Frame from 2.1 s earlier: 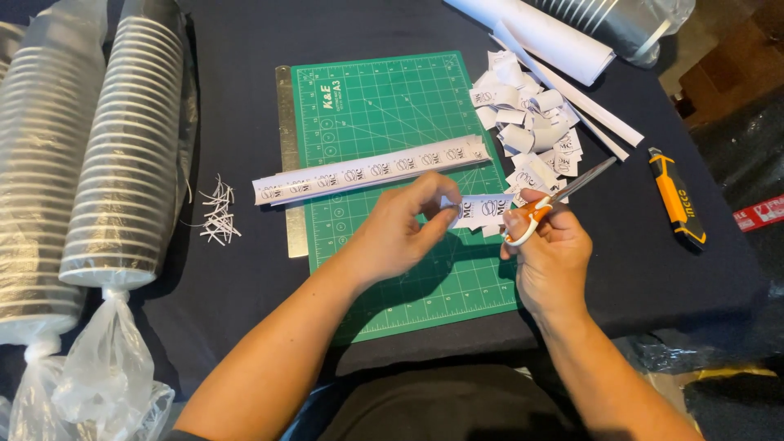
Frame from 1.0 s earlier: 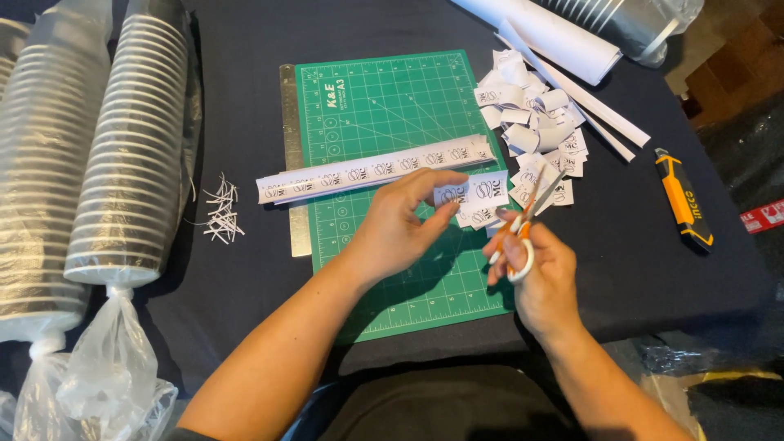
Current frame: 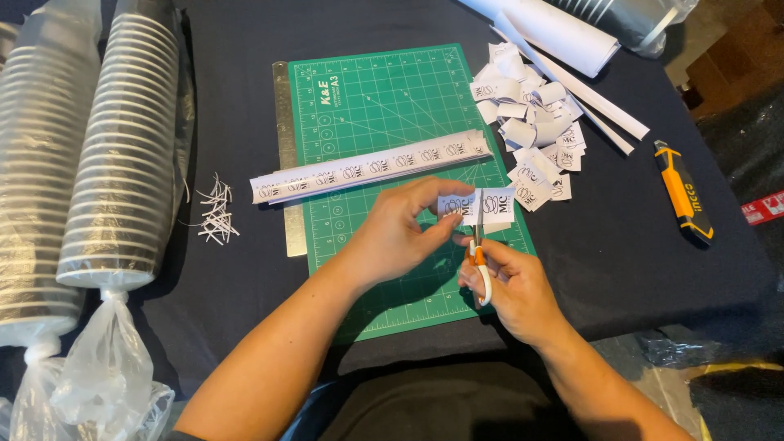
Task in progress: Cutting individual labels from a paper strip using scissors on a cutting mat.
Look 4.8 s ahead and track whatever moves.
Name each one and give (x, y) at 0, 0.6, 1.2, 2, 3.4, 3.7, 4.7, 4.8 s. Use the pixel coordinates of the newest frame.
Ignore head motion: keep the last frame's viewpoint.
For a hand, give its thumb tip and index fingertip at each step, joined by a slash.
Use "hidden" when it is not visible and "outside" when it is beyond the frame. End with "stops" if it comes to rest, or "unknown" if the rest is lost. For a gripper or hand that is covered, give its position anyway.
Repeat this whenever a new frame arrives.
orange and white scissors: (478, 246) (476, 247) (476, 246) (512, 219) (510, 207) (473, 240) (468, 244) (468, 244)
short printed label strip: (473, 206) (472, 206) (466, 206) (462, 233) (461, 209) (446, 199) stops
left hand: (460, 220)/(473, 193) (458, 220)/(471, 192) (459, 220)/(471, 190) (457, 236)/(471, 195) (455, 204)/(459, 206) (448, 195)/(448, 199) (458, 201)/(457, 205) (457, 202)/(457, 204)
right hand: (463, 271)/(456, 244) (459, 273)/(459, 245) (459, 271)/(458, 250) (475, 241)/(487, 215) (472, 222)/(486, 201) (456, 260)/(449, 245) (452, 270)/(447, 245) (453, 270)/(448, 242)

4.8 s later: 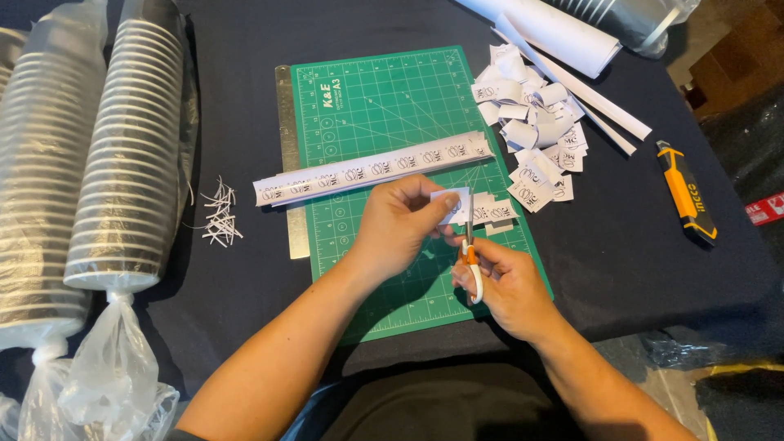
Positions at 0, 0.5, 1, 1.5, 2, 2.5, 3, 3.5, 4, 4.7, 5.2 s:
orange and white scissors: (470, 245) (470, 245) (469, 245) (468, 246) (468, 247) (469, 247) (469, 248) (566, 240) (572, 244) stops
short printed label strip: (451, 206) (450, 206) (450, 205) (449, 206) (450, 209) (451, 212) (452, 212) (434, 198) hidden hidden hidden
small bunch of cut labels: (490, 212) (490, 212) (490, 212) (490, 212) (490, 212) (490, 212) (490, 212) (490, 212) (518, 216) (544, 154) hidden
left hand: (459, 203)/(459, 206) (458, 204)/(458, 207) (458, 202)/(458, 205) (453, 200)/(452, 203) (454, 205)/(453, 208) (455, 207)/(453, 209) (454, 207)/(453, 211) (438, 196)/(438, 184) (507, 230)/(492, 187) (515, 170)/(511, 154) (379, 304)/(323, 234)
right hand: (455, 271)/(450, 244) (453, 271)/(452, 241) (452, 272)/(451, 242) (451, 272)/(451, 243) (452, 272)/(453, 249) (453, 271)/(454, 252) (454, 271)/(454, 254) (544, 251)/(539, 239) (546, 256)/(544, 241) (548, 255)/(546, 240) (547, 260)/(541, 246)

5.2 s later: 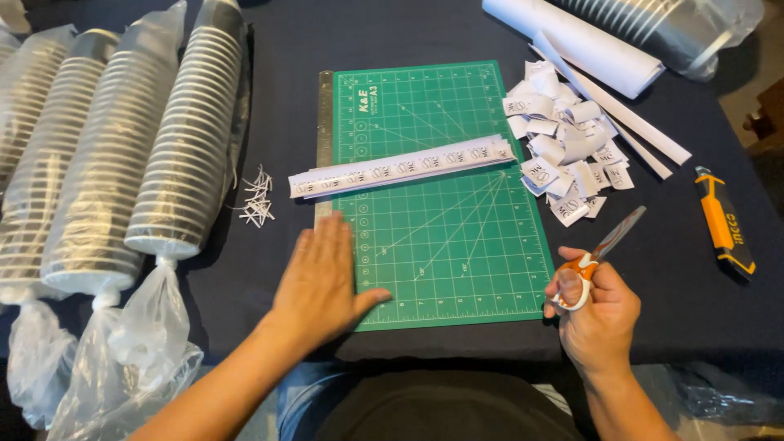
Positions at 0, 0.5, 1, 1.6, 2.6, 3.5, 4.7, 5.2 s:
orange and white scissors: (592, 260) (588, 257) (583, 258) (581, 258) (576, 259) (578, 245) (509, 250) (508, 250)
long printed label strip: (401, 167) (401, 167) (404, 163) (397, 166) (401, 210) (431, 234) (387, 204) (395, 202)
left hand: (393, 295)/(348, 223) (374, 172)/(373, 178) (404, 167)/(402, 170) (397, 156)/(390, 161) (414, 203)/(415, 208) (487, 239)/(488, 239) (476, 197)/(443, 204) (466, 189)/(446, 202)
right hand: (563, 269)/(560, 256) (560, 267)/(557, 254) (556, 268)/(554, 254) (555, 269)/(553, 254) (549, 270)/(549, 254) (538, 253)/(556, 232) (491, 272)/(488, 262) (492, 271)/(489, 268)

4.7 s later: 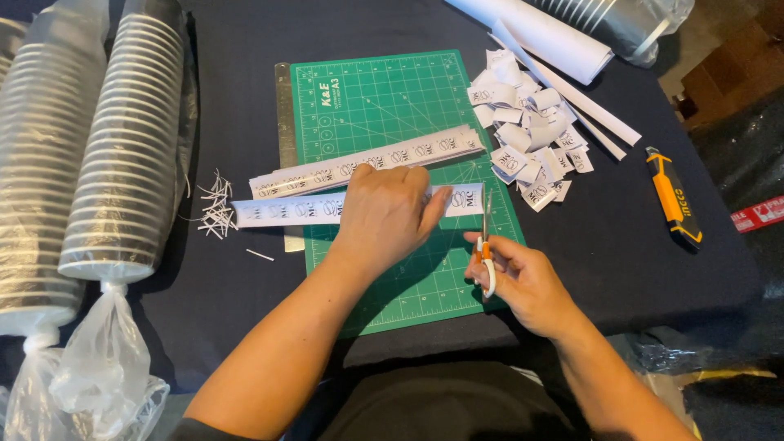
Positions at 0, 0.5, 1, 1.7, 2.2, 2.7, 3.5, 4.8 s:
left hand: (450, 193)/(416, 203) (440, 187)/(420, 201) (452, 197)/(431, 202) (454, 199)/(432, 208) (453, 199)/(434, 210) (453, 200)/(434, 212) (454, 198)/(433, 213) (424, 192)/(438, 180)

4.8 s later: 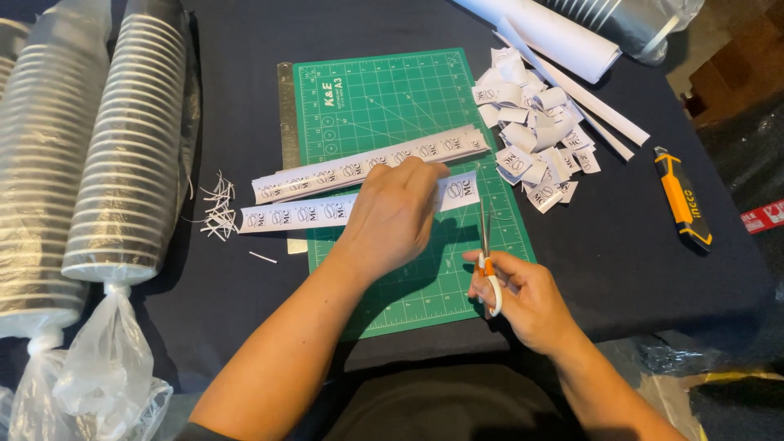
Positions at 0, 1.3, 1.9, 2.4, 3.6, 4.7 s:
orange and white scissors: (486, 260) (465, 254) (464, 254) (463, 254) (496, 229) (470, 256)
long printed label strip: (360, 207) (375, 218) (376, 219) (376, 219) (359, 224) (401, 212)
left hand: (428, 193)/(443, 180) (438, 203)/(464, 171) (436, 203)/(466, 172) (438, 203)/(464, 172) (444, 207)/(471, 178) (455, 207)/(442, 210)
right hand: (472, 281)/(465, 262) (452, 278)/(444, 256) (452, 278)/(444, 254) (449, 280)/(445, 257) (472, 248)/(472, 228) (453, 280)/(449, 255)

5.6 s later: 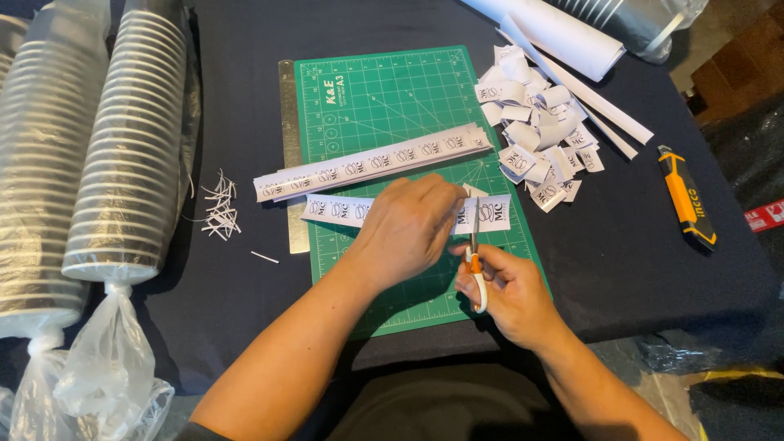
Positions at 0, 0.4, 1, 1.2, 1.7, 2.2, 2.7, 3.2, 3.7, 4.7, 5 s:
orange and white scissors: (474, 255) (473, 253) (472, 254) (483, 246) (534, 200) (467, 260) (468, 251) (467, 250) (466, 250) (524, 204) (478, 254)
long printed label strip: (407, 214) (407, 214) (389, 214) (388, 214) (409, 215) (409, 212) (412, 215) (412, 214) (403, 214) (413, 203) (402, 195)
left hand: (458, 205)/(454, 210) (459, 203)/(453, 210) (459, 204)/(453, 212) (460, 203)/(453, 212) (458, 210)/(451, 208) (449, 200)/(443, 205) (453, 205)/(447, 209) (452, 204)/(445, 211) (452, 202)/(446, 213) (444, 195)/(436, 197) (441, 180)/(424, 192)
right hand: (455, 277)/(454, 265) (456, 280)/(454, 254) (457, 278)/(457, 258) (465, 267)/(465, 252) (500, 215)/(512, 193) (450, 288)/(448, 261) (453, 275)/(446, 253) (451, 273)/(447, 249) (450, 275)/(452, 254) (494, 224)/(499, 204) (463, 274)/(456, 255)

